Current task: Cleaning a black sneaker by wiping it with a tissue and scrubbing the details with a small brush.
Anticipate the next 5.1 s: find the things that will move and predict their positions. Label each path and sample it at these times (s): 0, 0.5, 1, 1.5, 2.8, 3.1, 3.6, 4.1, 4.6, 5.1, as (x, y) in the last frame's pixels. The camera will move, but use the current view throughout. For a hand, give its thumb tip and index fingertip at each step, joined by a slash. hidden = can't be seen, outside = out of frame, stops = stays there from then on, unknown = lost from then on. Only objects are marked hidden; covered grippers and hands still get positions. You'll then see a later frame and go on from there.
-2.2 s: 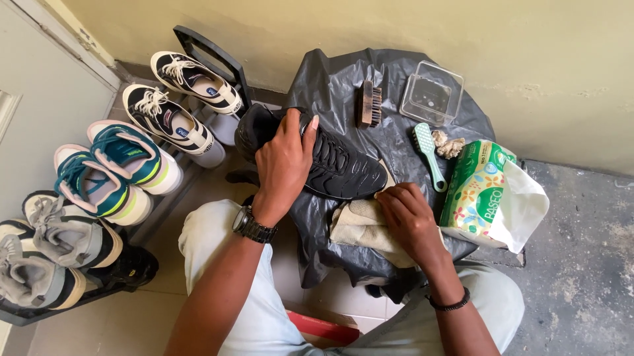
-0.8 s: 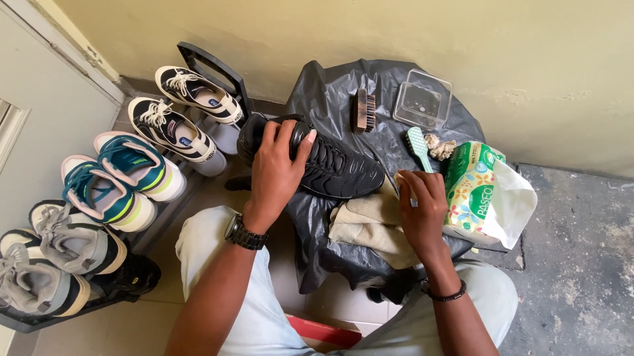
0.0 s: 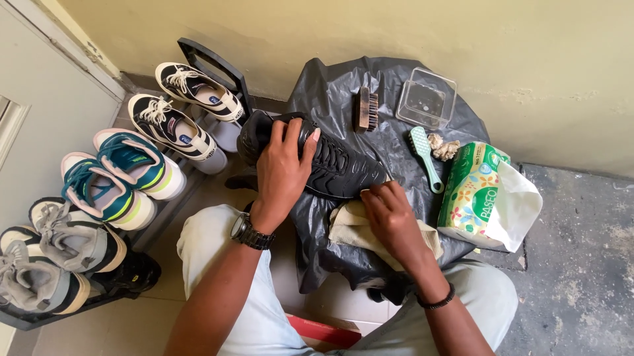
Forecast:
small green brush: (426, 157) (426, 157) (426, 157) (426, 157) (426, 157) (426, 157) (447, 150) (340, 171) (313, 174) (314, 174)
left hand: (312, 138)/(303, 123) (313, 139)/(303, 123) (314, 140)/(305, 123) (316, 138)/(305, 122) (296, 131)/(298, 156) (303, 134)/(305, 145) (292, 141)/(302, 153) (293, 137)/(301, 133) (289, 135)/(300, 134) (290, 134)/(306, 159)
right hand: (363, 198)/(361, 198) (362, 194)/(360, 196) (364, 198)/(362, 201) (367, 199)/(363, 201) (428, 181)/(435, 167) (425, 183)/(434, 172) (451, 178)/(458, 157) (351, 201)/(350, 179) (321, 205)/(321, 189) (319, 203)/(320, 191)

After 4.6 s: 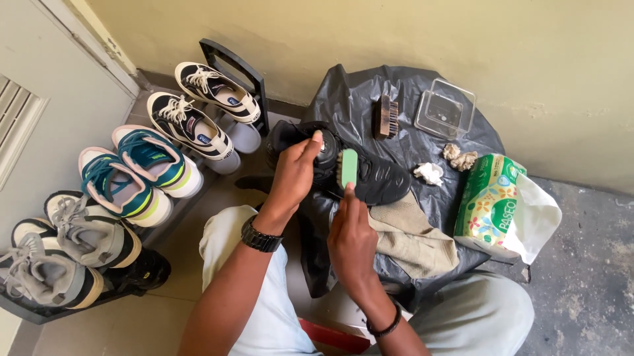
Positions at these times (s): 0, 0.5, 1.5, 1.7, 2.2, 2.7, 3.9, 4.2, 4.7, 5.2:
small green brush: (349, 176) (351, 176) (352, 183) (365, 144) (450, 145) (455, 109) (472, 117) (484, 109) (480, 111) (403, 168)
left hand: (316, 137)/(324, 137) (318, 137)/(330, 162) (320, 139)/(333, 153) (324, 134)/(337, 153) (323, 141)/(329, 161) (322, 136)/(328, 166) (321, 143)/(329, 161) (324, 139)/(330, 165) (327, 137)/(331, 168) (349, 133)/(331, 168)
right hand: (345, 207)/(346, 192) (343, 205)/(345, 194) (348, 209)/(349, 196) (359, 168)/(361, 159) (444, 177)/(451, 180) (455, 122)/(456, 124) (463, 131)/(475, 119) (472, 127)/(489, 109) (469, 127)/(502, 105) (401, 202)/(407, 176)

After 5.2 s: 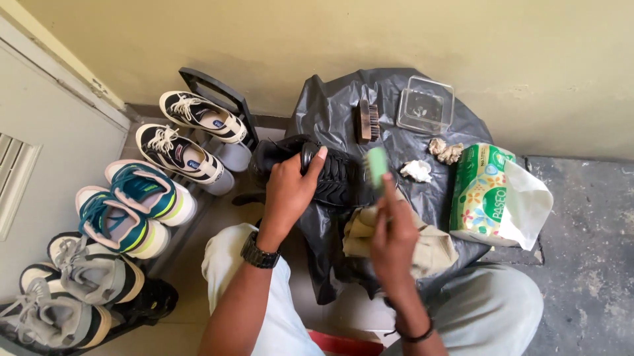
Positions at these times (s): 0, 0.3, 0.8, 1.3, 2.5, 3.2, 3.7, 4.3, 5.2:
small green brush: (379, 172) (352, 176) (351, 170) (358, 171) (342, 181) (333, 154) (331, 159) (327, 188) (342, 168)
left hand: (322, 145)/(310, 181) (320, 143)/(308, 179) (318, 152)/(306, 179) (317, 153)/(309, 177) (312, 146)/(307, 179) (311, 150)/(310, 174) (310, 148)/(311, 175) (308, 142)/(307, 179) (311, 147)/(309, 184)
right hand: (385, 205)/(387, 178) (351, 208)/(352, 182) (348, 200)/(354, 173) (358, 205)/(362, 174) (340, 216)/(343, 186) (334, 191)/(336, 157) (330, 194)/(333, 163) (329, 228)/(328, 196) (340, 207)/(343, 174)

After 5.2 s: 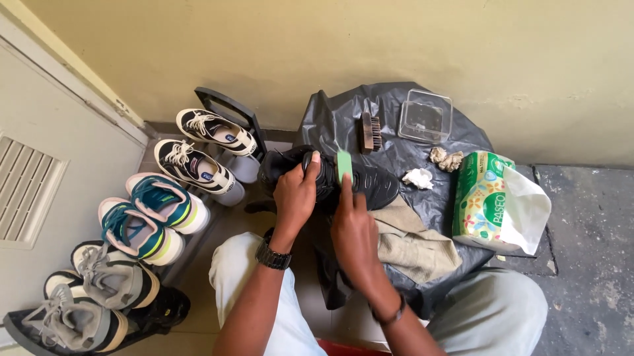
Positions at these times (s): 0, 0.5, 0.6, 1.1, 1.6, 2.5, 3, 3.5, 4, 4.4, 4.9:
small green brush: (345, 172) (358, 175) (358, 197) (360, 199) (442, 178) (432, 165) stops
left hand: (316, 153)/(314, 187) (315, 156)/(314, 183) (314, 157)/(314, 184) (312, 155)/(311, 184) (321, 155)/(311, 188) (323, 161)/(317, 178) (327, 163)/(322, 175) (337, 170)/(323, 164) stops
right hand: (344, 210)/(346, 178) (358, 209)/(361, 179) (361, 234)/(361, 202) (361, 232)/(363, 203) (447, 204)/(446, 183) (446, 177)/(443, 174) (429, 185)/(438, 177) (393, 197)/(356, 170) (372, 207)/(343, 168) stops

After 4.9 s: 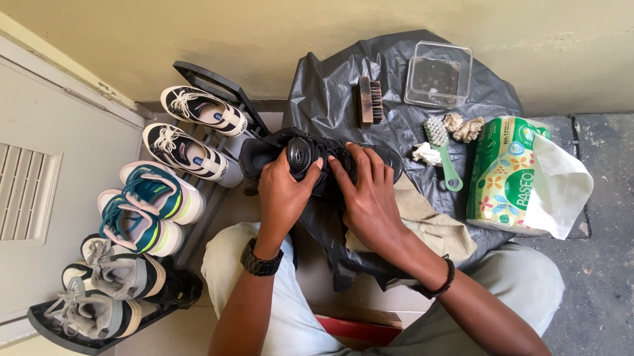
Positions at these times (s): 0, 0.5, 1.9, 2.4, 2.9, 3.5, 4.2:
black sneaker: (325, 163) (325, 168) (324, 169) (328, 174) (332, 175) (325, 176) (326, 180)
beige cloth: (416, 220) (416, 220) (416, 220) (416, 220) (416, 220) (416, 220) (400, 232)
left hand: (319, 161)/(307, 154) (319, 162)/(307, 154) (298, 155)/(305, 172) (277, 153)/(285, 147) (241, 163)/(247, 150) (305, 191)/(284, 175) (293, 160)/(282, 161)
right hand: (366, 194)/(330, 157) (418, 179)/(387, 161) (421, 171)/(395, 167) (425, 176)/(409, 185) (458, 175)/(459, 170) (430, 182)/(435, 176) (409, 205)/(409, 211)

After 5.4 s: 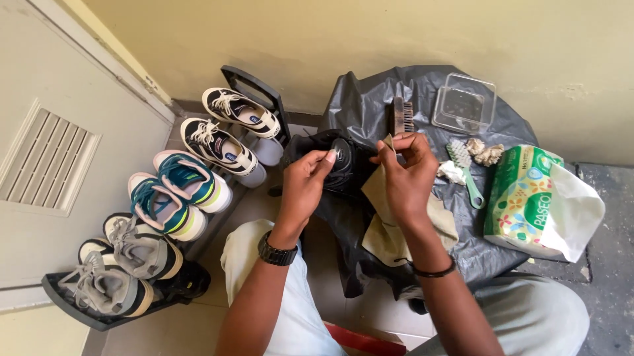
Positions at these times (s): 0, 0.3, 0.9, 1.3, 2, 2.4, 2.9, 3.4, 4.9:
black sneaker: (345, 166) (342, 164) (350, 162) (353, 159) (357, 156) (358, 156) (356, 158) (357, 163) (351, 178)
beige cloth: (398, 220) (404, 217) (402, 212) (402, 211) (403, 209) (402, 209) (400, 213) (402, 218) (397, 234)
left hand: (332, 153)/(339, 153) (330, 152)/(340, 149) (330, 151)/(336, 143) (330, 150)/(336, 143) (330, 152)/(335, 143) (331, 153)/(335, 142) (317, 143)/(338, 146) (334, 150)/(338, 146) (323, 154)/(326, 150)
right hand: (380, 143)/(389, 149) (348, 161)/(339, 148) (348, 159)/(340, 151) (341, 156)/(339, 151) (344, 157)/(341, 146) (347, 161)/(335, 146) (345, 166)/(335, 150) (353, 179)/(342, 167) (486, 206)/(521, 191)

